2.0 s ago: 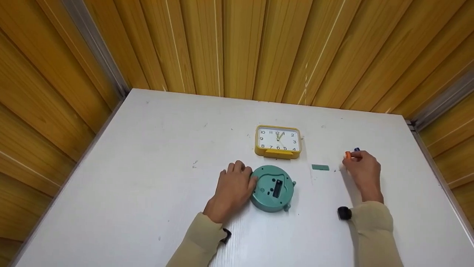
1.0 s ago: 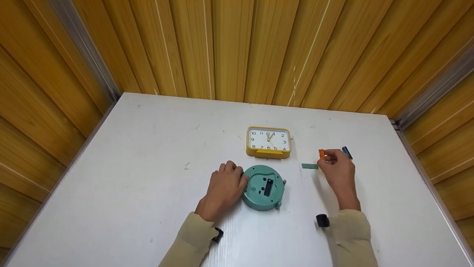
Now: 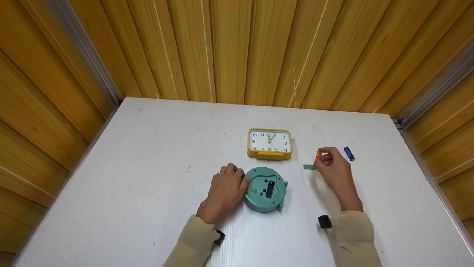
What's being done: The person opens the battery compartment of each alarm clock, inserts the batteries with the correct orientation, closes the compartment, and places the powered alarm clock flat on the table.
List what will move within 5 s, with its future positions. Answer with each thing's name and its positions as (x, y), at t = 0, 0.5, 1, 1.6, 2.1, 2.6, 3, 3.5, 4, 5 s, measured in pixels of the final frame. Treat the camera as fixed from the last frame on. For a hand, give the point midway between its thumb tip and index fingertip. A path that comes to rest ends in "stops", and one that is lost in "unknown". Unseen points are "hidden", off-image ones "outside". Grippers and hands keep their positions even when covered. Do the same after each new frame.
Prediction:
orange battery: (318, 157) (313, 159) (307, 162) (303, 164) (299, 164) (294, 165) (289, 166) (286, 167) (284, 168) (277, 176)
right hand: (321, 158) (316, 159) (313, 160) (308, 161) (305, 161) (299, 162) (294, 163) (290, 164) (288, 165) (281, 173)

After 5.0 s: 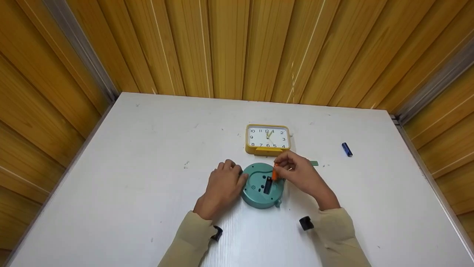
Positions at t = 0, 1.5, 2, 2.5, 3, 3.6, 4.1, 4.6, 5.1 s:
orange battery: (275, 172) (267, 184) stops
right hand: (279, 169) (271, 181) (272, 180) (272, 183) (271, 181) (271, 180) (271, 181) (271, 183) (268, 188)

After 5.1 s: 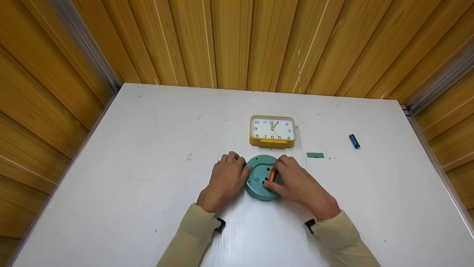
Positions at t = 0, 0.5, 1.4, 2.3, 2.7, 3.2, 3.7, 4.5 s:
right hand: (273, 180) (272, 186) (271, 185) (271, 184) (272, 186) (275, 175) (277, 172) (280, 170)

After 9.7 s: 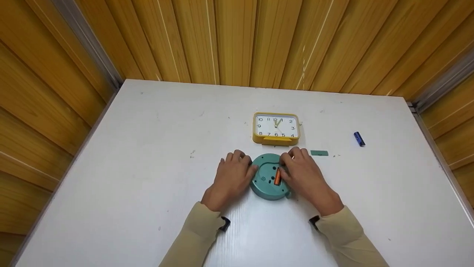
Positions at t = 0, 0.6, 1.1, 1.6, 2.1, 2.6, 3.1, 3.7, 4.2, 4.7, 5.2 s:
teal battery cover: (319, 153) (319, 153) (319, 153) (319, 153) (318, 153) (316, 156) (318, 157) (314, 157) (308, 156) (302, 157) (294, 162)
right hand: (285, 169) (296, 162) (308, 159) (317, 157) (321, 159) (321, 161) (324, 161) (321, 161) (314, 160) (308, 162) (300, 166)

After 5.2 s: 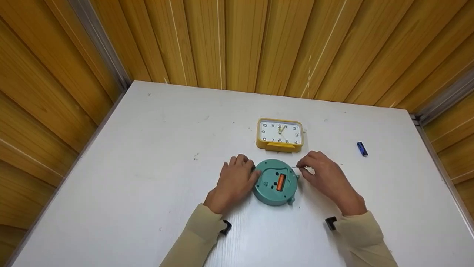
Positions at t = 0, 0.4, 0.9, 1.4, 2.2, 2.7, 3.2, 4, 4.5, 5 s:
teal battery cover: (298, 168) (293, 170) (291, 173) (284, 178) (282, 186) (282, 186) (281, 187) (281, 187) (282, 183) (284, 182)
right hand: (303, 173) (298, 176) (293, 178) (288, 184) (287, 190) (286, 191) (286, 191) (285, 191) (287, 186) (290, 188)

